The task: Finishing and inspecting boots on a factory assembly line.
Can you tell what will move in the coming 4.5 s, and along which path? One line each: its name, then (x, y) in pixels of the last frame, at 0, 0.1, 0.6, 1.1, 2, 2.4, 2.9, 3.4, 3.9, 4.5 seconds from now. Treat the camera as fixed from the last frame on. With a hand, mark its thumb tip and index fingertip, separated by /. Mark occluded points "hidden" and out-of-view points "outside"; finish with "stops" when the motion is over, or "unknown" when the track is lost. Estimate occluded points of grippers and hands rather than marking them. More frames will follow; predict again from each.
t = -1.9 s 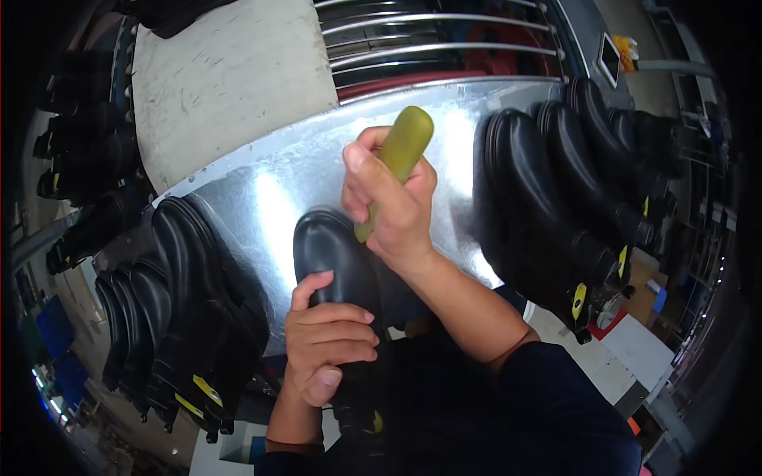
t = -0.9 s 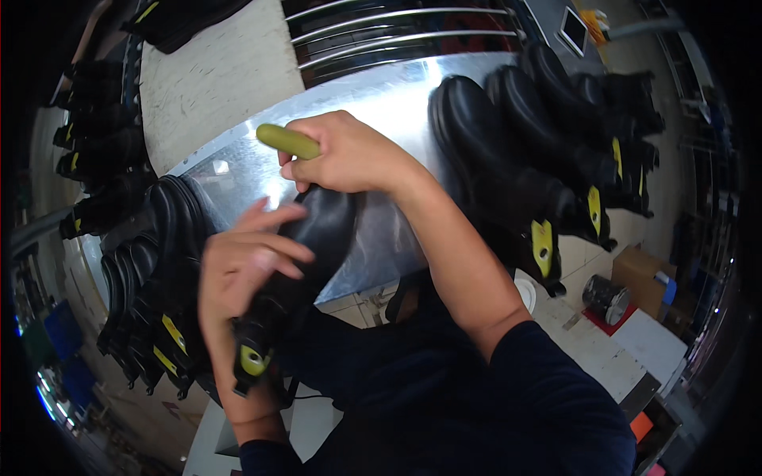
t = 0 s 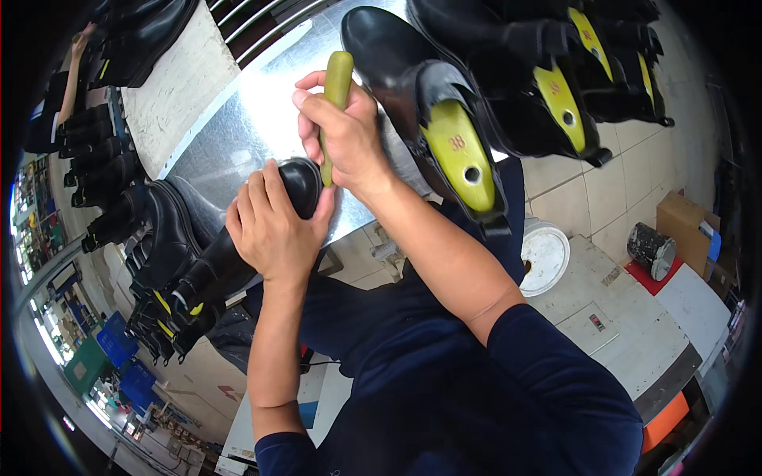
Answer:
yellow-green stick tool: (333, 109) (339, 112) (318, 104) (340, 112) (311, 109) (351, 125) (347, 136) (365, 155) (320, 127) (278, 120)
black ankle boot: (244, 244) (245, 239) (246, 238) (246, 228) (246, 228) (242, 230) (237, 226) (234, 220) stops
left hand: (324, 188)/(267, 160) (327, 187)/(273, 162) (329, 183)/(278, 160) (357, 202)/(313, 175) (360, 196)/(304, 171) (360, 197)/(307, 171) (347, 193)/(304, 173) (352, 214)/(310, 181) (352, 232)/(309, 219) (360, 232)/(301, 205)
right hand: (299, 94)/(301, 89) (301, 97)/(305, 90) (283, 98)/(290, 90) (297, 110)/(299, 102) (276, 119)/(279, 106) (309, 126)/(313, 110) (320, 136)/(335, 127) (331, 145)/(338, 133) (288, 139)/(294, 128) (243, 111)/(256, 112)

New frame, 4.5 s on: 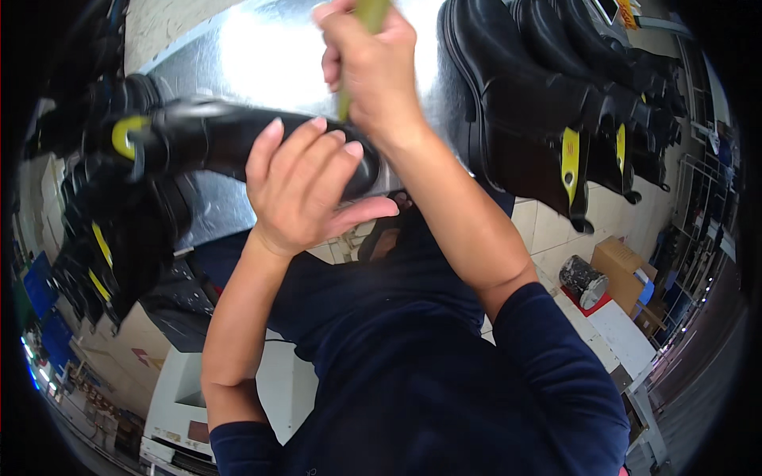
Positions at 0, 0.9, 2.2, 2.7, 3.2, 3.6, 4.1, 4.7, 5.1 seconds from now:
yellow-green stick tool: (360, 42) (334, 212) (334, 216) (365, 257) (376, 248) (382, 202) (409, 148) (407, 150) (418, 48)
black ankle boot: (232, 143) (219, 123) hidden hidden hidden hidden hidden hidden hidden
black ankle boot: (143, 220) (143, 220) (143, 220) (143, 220) (125, 195) (240, 173) (239, 178) (259, 189) (247, 167)
left hand: (391, 199)/(349, 148) (352, 232)/(345, 206) (349, 228)/(346, 214) (360, 283)/(352, 253) (147, 208)/(131, 202) (214, 257)/(181, 234) (223, 270)/(188, 232) (221, 271)/(203, 230) (212, 261)/(179, 192)
right hand: (328, 11)/(335, 21) (206, 166)/(236, 68) (622, 385)/(627, 379) (325, 273)/(327, 228) (354, 258)/(358, 250) (360, 211)/(365, 190) (384, 147)/(388, 130) (381, 149)/(386, 131) (401, 8)/(393, 10)

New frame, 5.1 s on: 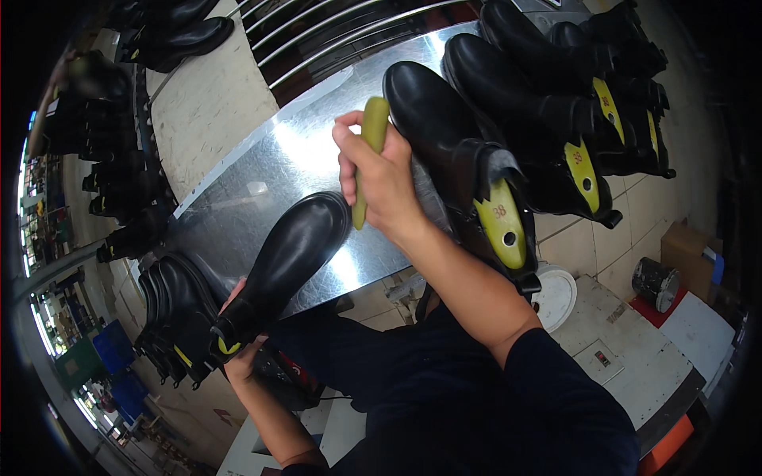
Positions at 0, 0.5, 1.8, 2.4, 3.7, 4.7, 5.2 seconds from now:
yellow-green stick tool: (369, 155) (310, 139) (318, 120) (326, 148) (412, 264) (366, 177) (393, 204)
left hand: (269, 339)/(239, 291) (279, 340)/(247, 293) (278, 328)/(250, 302) (280, 329)/(246, 303) (285, 294)/(243, 220) (282, 289)/(233, 261) (297, 291)/(254, 286)
right hand: (338, 132)/(340, 128) (274, 147)/(279, 138) (275, 132)/(285, 149) (276, 166)/(287, 177) (380, 262)/(364, 243) (328, 159)/(332, 162) (366, 177)/(355, 178)

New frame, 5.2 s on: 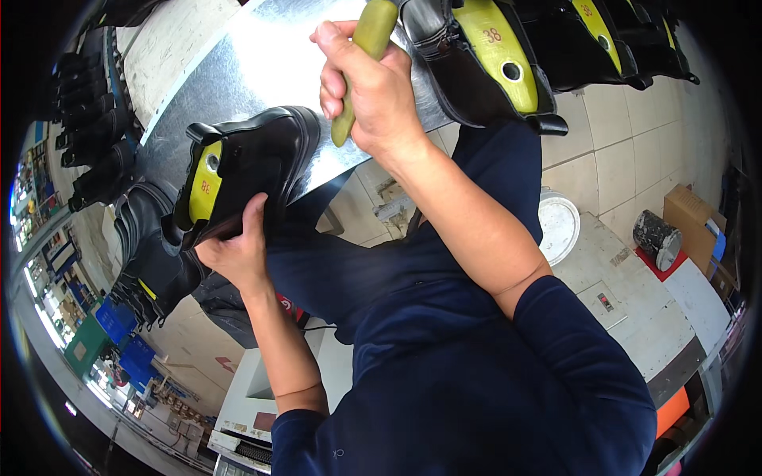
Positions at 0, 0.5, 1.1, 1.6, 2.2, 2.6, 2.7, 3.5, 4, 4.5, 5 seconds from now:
yellow-green stick tool: (363, 65) (319, 31) (251, 196) (240, 245) (332, 175) (336, 175) (342, 176) (380, 240) (309, 34) (323, 39) (341, 27)
black ankle boot: (244, 173) (254, 175) (194, 163) (230, 114) (660, 429) (591, 464) (588, 468) hidden hidden hidden hidden
black ankle boot: hidden hidden hidden hidden hidden hidden hidden (96, 197) (96, 197) (115, 166) (151, 173)
black ankle boot: hidden hidden hidden hidden hidden hidden hidden (81, 174) (81, 174) (100, 134) (191, 88)
left hand: (260, 192)/(211, 190) (272, 207)/(245, 195) (273, 231)/(213, 188) (230, 245)/(215, 222) (348, 185)/(349, 178) (354, 190)/(342, 167) (356, 192)/(344, 169) (353, 227)/(376, 232) (90, 164)/(80, 181) (84, 127)/(83, 142) (180, 152)/(169, 161)
right hand: (327, 30)/(319, 43) outside/(287, 7) (235, 183)/(247, 191) (209, 118)/(230, 30) (660, 419)/(683, 409) (598, 456)/outside (590, 459)/outside (421, 291)/(433, 207) (289, 53)/(303, 48) (297, 58)/(303, 51) (311, 47)/(320, 44)

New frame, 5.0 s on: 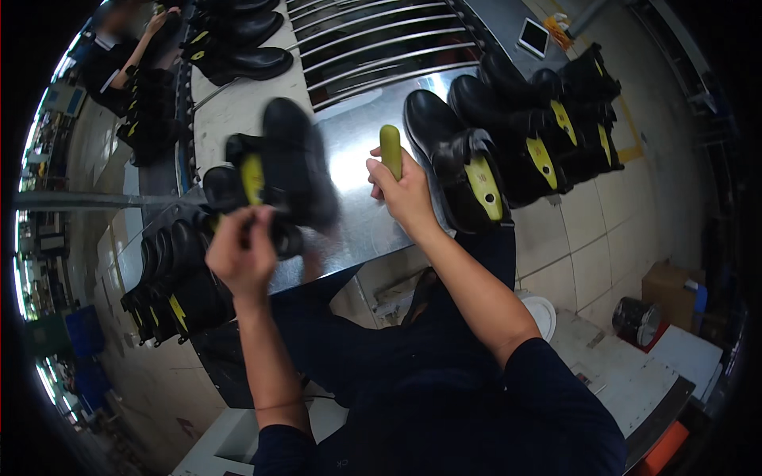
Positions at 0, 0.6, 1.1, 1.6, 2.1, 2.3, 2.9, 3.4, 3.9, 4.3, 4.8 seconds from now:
yellow-green stick tool: (391, 155) (362, 281) (382, 259) (347, 164) (374, 215) (368, 206) (340, 186) (302, 187) (320, 181) (349, 180) (334, 181)
black ankle boot: (244, 212) (302, 231) (291, 252) (285, 268) (288, 267) (286, 278) (298, 296) (305, 302) (295, 287) (281, 293) (283, 288)
black ankle boot: (286, 164) (400, 162) stops
left hand: (274, 207)/(263, 209) (374, 299)/(348, 264) (203, 283)/(268, 247) (200, 316)/(252, 282) (270, 315)/(235, 261) (281, 304)/(239, 274) (312, 323)/(274, 296) (294, 314)/(290, 302) (309, 308)/(274, 270) (298, 326)/(268, 289) (307, 310)/(278, 285)
right hand: (371, 165)/(373, 163) (362, 293)/(359, 273) (370, 257)/(370, 231) (334, 179)/(345, 163) (357, 205)/(349, 195) (347, 210)/(342, 194) (325, 163)/(314, 173) (287, 174)/(285, 185) (306, 153)/(304, 170) (328, 160)/(324, 187) (297, 173)/(299, 192)

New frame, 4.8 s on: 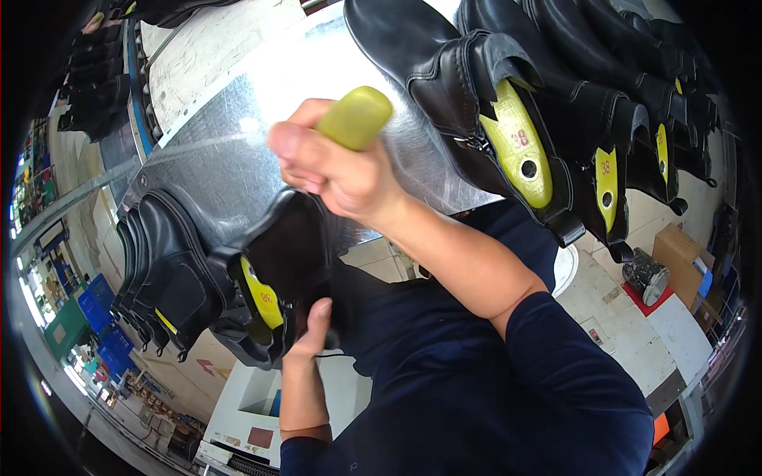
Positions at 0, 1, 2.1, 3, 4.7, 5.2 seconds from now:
yellow-green stick tool: (348, 129) (407, 212) (378, 123) (330, 86) hidden (356, 187)
black ankle boot: (286, 274) (259, 198) (257, 204) (267, 228) (378, 327) (607, 470)
left hand: (321, 296)/(278, 265) (196, 177)/(178, 157) (166, 291)/(172, 229) (196, 353)/(175, 287) (372, 221)/(367, 196) (371, 207)/(363, 202)
right hand: (278, 123)/(287, 154) (378, 195)/(368, 225) (340, 99)/(336, 79) (286, 70)/(295, 60) (391, 352)/(398, 287) (616, 469)/outside

